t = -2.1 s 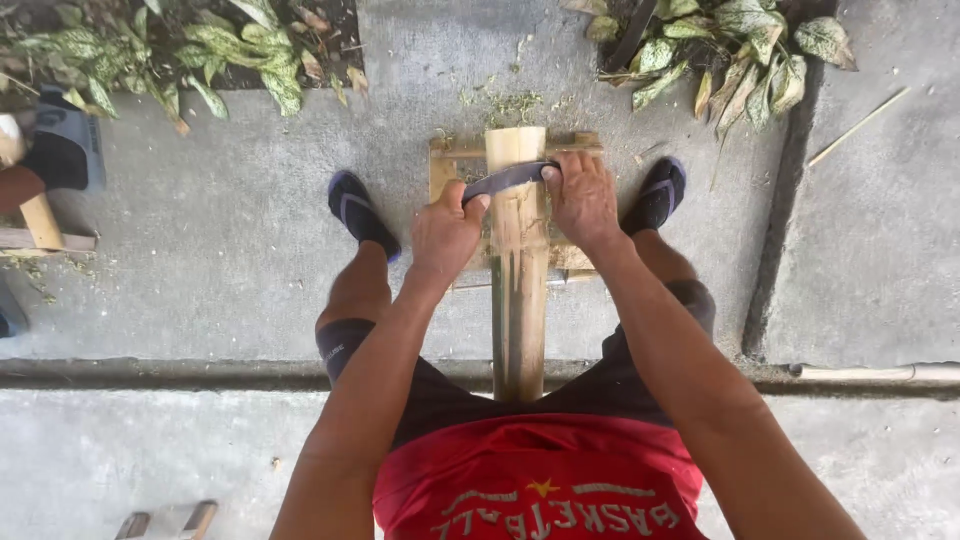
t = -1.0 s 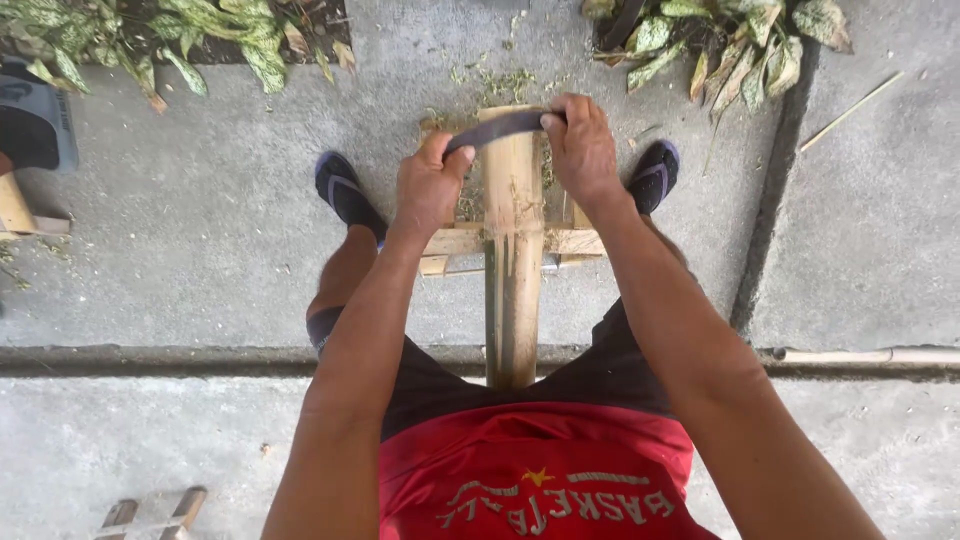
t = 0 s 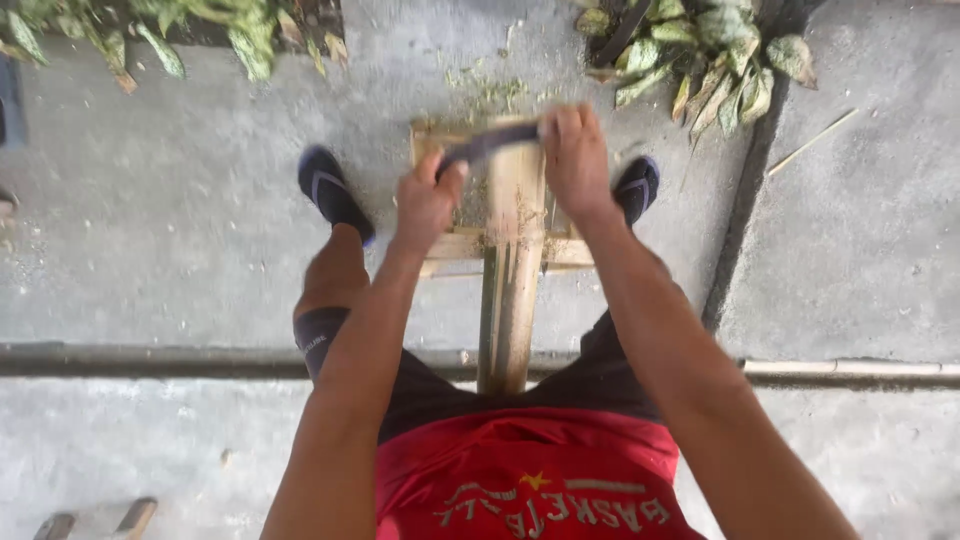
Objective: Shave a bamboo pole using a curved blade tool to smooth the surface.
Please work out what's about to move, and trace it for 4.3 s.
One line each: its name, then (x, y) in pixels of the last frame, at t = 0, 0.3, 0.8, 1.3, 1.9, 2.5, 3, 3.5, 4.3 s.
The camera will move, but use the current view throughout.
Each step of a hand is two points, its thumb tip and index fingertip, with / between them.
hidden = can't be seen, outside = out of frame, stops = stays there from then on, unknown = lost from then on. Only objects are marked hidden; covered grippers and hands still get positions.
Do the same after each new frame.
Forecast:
curved dark metal blade: (494, 139) (489, 140) (498, 156) (498, 163) (499, 191) (500, 193) (495, 186) (483, 191) (501, 188)
left hand: (463, 177)/(461, 181) (458, 166)/(458, 166) (465, 180)/(458, 178) (461, 187)/(452, 189) (465, 212)/(455, 211) (467, 211)/(455, 200) (459, 208)/(450, 207) (451, 215)/(445, 217) (465, 208)/(453, 196)
right hand: (549, 120)/(549, 127) (539, 127)/(544, 125) (554, 142)/(556, 145) (553, 155)/(554, 156) (547, 184)/(551, 184) (550, 186)/(551, 195) (546, 175)/(549, 191) (533, 180)/(540, 186) (555, 180)/(557, 179)

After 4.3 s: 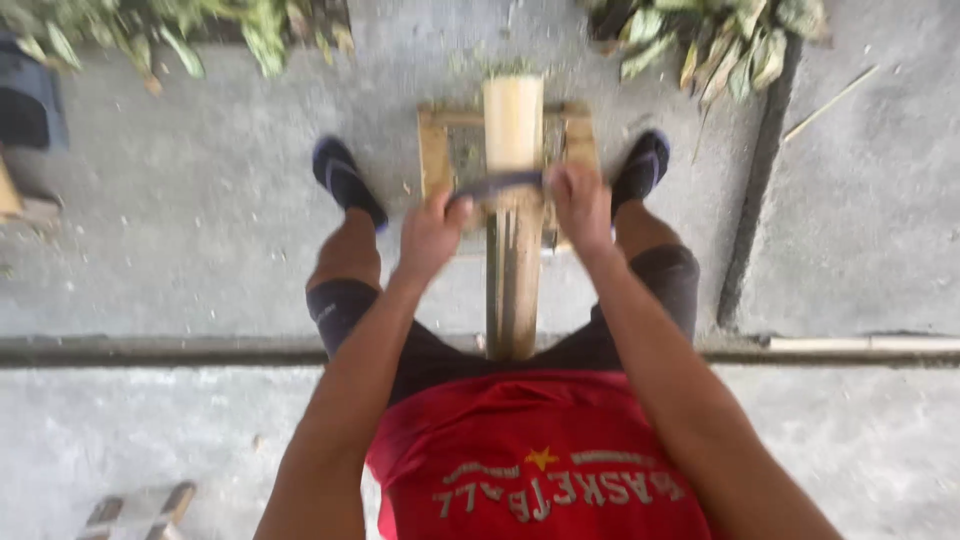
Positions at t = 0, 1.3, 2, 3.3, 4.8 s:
curved dark metal blade: (501, 181) (512, 174) (516, 188) (505, 156) (506, 167)
left hand: (467, 202)/(456, 191) (475, 192)/(472, 199) (479, 200)/(474, 208) (465, 185)/(460, 194) (467, 192)/(460, 187)
right hand: (553, 171)/(556, 171) (676, 246)/(692, 240) (674, 246)/(686, 240) (663, 239)/(679, 235) (665, 251)/(679, 247)

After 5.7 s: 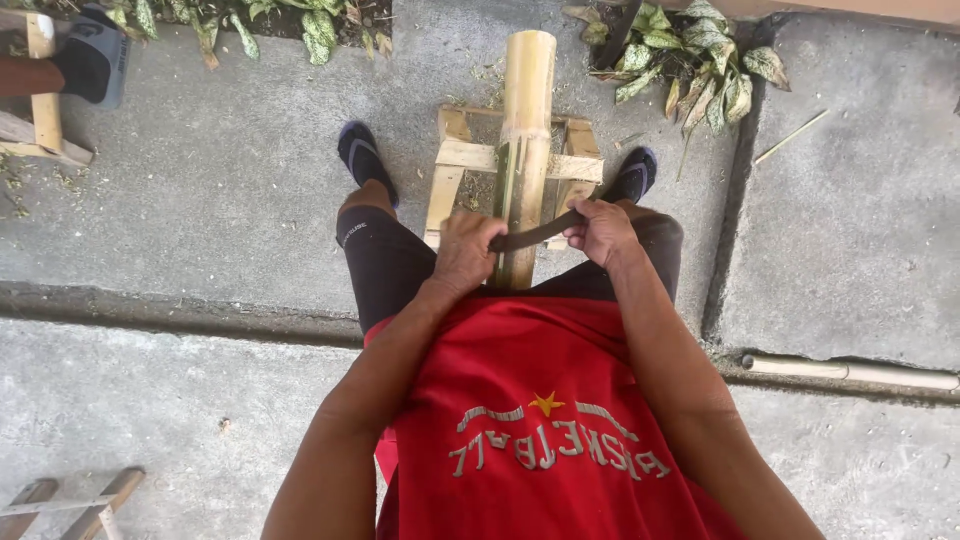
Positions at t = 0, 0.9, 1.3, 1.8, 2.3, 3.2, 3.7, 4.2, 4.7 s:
curved dark metal blade: (535, 235) (506, 152) (504, 149) (502, 161) (506, 155) (513, 152) (512, 161) stops
left hand: (500, 245)/(505, 238) (470, 108)/(454, 109) (465, 119)/(454, 116) (469, 116)/(456, 112) (472, 124)/(460, 117) (481, 105)/(468, 98) (480, 123)/(467, 118) (471, 126)/(458, 122) (473, 127)/(459, 121)
right hand: (577, 197)/(571, 206) (561, 130)/(565, 131) (564, 140)/(576, 128) (564, 152)/(576, 137) (572, 160)/(572, 150) (566, 158)/(563, 149) (569, 143)/(563, 133) (574, 127)/(588, 124) (590, 126)/(587, 124)

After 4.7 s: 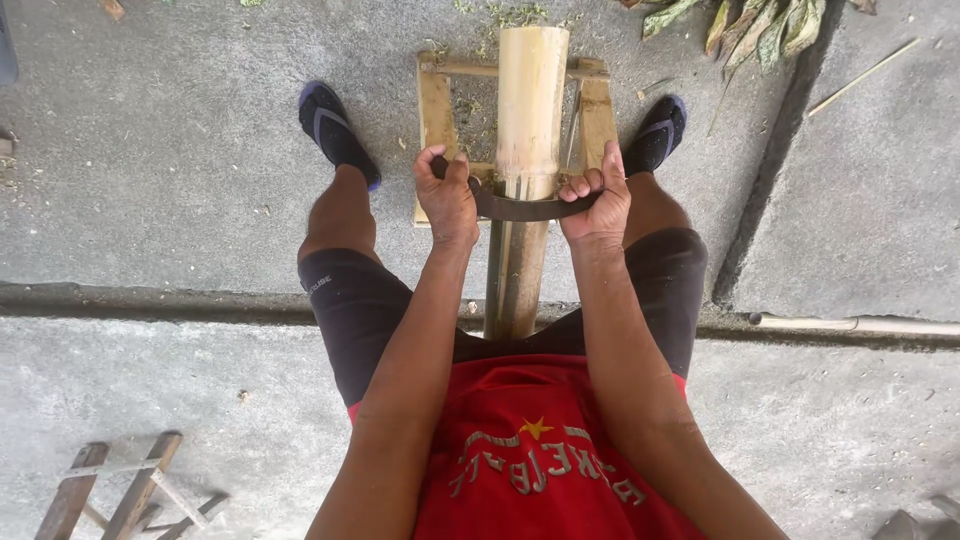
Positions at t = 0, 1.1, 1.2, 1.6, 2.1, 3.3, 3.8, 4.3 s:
curved dark metal blade: (511, 208) (517, 207) (515, 189) (517, 166) (518, 161) (518, 188) (523, 192) (529, 176)
left hand: (462, 157)/(443, 148) (469, 134)/(457, 126) (472, 137)/(457, 127) (476, 118)/(458, 106) (468, 100)/(446, 94) (476, 133)/(456, 125) (478, 136)/(467, 126) (489, 122)/(476, 111)
right hand: (617, 155)/(613, 144) (609, 155)/(597, 150) (609, 143)/(600, 131) (609, 146)/(602, 141) (625, 77)/(620, 90) (606, 137)/(598, 127) (623, 136)/(617, 124) (631, 122)/(616, 135)

